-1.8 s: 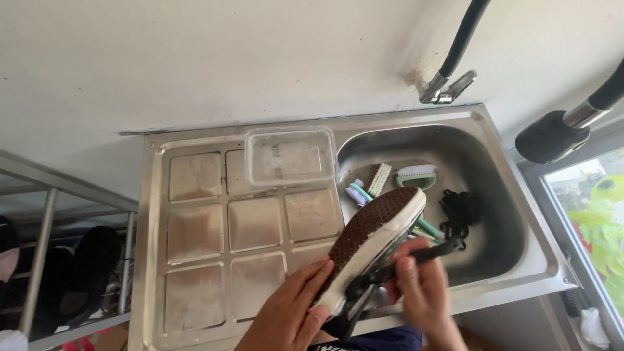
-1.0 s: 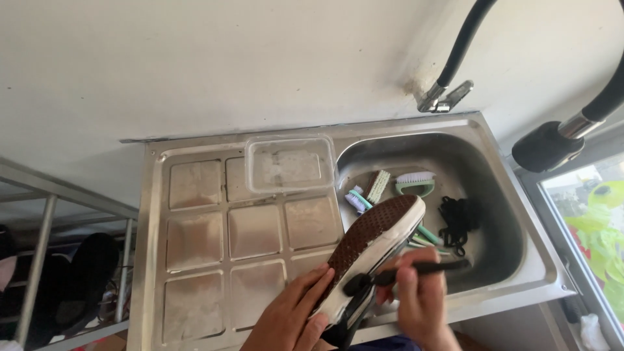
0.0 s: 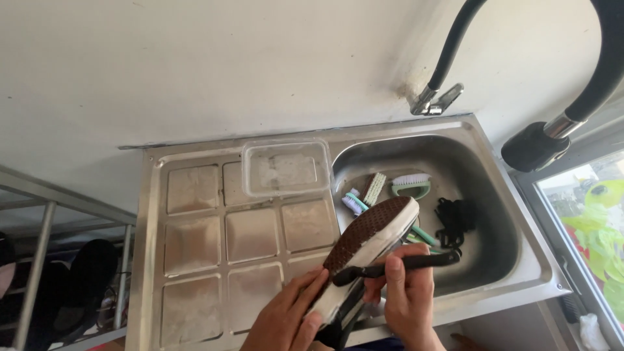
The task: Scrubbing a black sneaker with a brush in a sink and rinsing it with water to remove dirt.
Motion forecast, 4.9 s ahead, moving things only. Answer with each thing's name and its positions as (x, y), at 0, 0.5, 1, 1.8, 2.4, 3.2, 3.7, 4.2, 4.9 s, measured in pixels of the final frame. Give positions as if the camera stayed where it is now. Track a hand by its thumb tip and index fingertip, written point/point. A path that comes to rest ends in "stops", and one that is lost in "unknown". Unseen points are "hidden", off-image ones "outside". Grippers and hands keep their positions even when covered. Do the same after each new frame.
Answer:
black long-handled brush: (396, 265) (397, 264) (423, 246) (436, 245) (426, 260) (462, 239) (430, 248) (429, 255) (386, 277)
right hand: (407, 250)/(401, 257) (410, 248)/(403, 254) (431, 235)/(420, 242) (438, 244)/(420, 253) (441, 251)/(426, 260) (471, 232)/(457, 236) (431, 241)/(417, 249) (422, 259)/(412, 267) (393, 266)/(382, 276)

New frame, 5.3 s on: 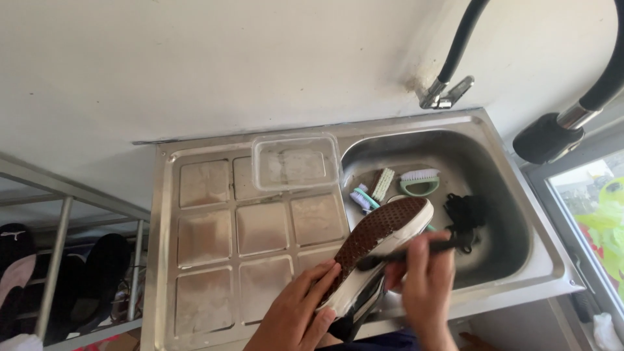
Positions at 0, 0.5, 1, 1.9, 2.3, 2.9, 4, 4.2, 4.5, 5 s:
black sneaker with brown sole: (374, 256) (376, 257) (378, 255) (379, 261) (414, 246) (461, 234) (443, 226) (437, 225) (426, 227) (422, 234)
black long-handled brush: (413, 252) (434, 254) (411, 264) (449, 224) (459, 237) (494, 109) hidden hidden (475, 188) (483, 172)
chrome faucet lever: (460, 89) (460, 89) (460, 89) (460, 89) (460, 89) (459, 102) stops
left hand: (335, 309)/(339, 266) (336, 305)/(341, 265) (337, 305)/(342, 266) (336, 294)/(343, 258) (418, 195)/(400, 210) (523, 190)/(498, 192) (482, 166)/(457, 162) (467, 165)/(434, 161) (443, 167)/(419, 167) (432, 178)/(411, 172)
right hand: (416, 245)/(408, 254) (436, 245)/(426, 253) (422, 250)/(414, 258) (433, 218)/(428, 212) (441, 225)/(440, 233) (494, 84)/(474, 92) (479, 146)/(477, 153) (471, 150)/(471, 145) (478, 163)/(481, 157) (501, 154)/(487, 159)

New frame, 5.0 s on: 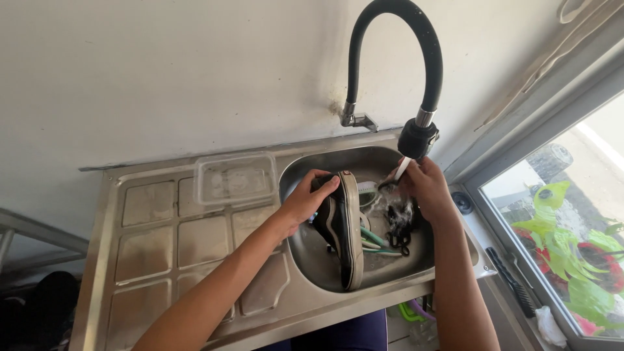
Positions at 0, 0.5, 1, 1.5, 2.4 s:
black sneaker with brown sole: (342, 230) (320, 238) (292, 245) (287, 247) (325, 266)
black long-handled brush: (395, 175) (388, 119) (351, 175) (265, 167) (357, 235)
left hand: (340, 179)/(332, 179) (311, 207)/(309, 186) (281, 248)/(274, 222) (279, 263)/(285, 234) (332, 301)/(329, 239)
right hand: (404, 159)/(398, 165) (382, 109)/(371, 118) (341, 177)/(341, 183) (262, 167)/(265, 172) (380, 229)/(364, 231)

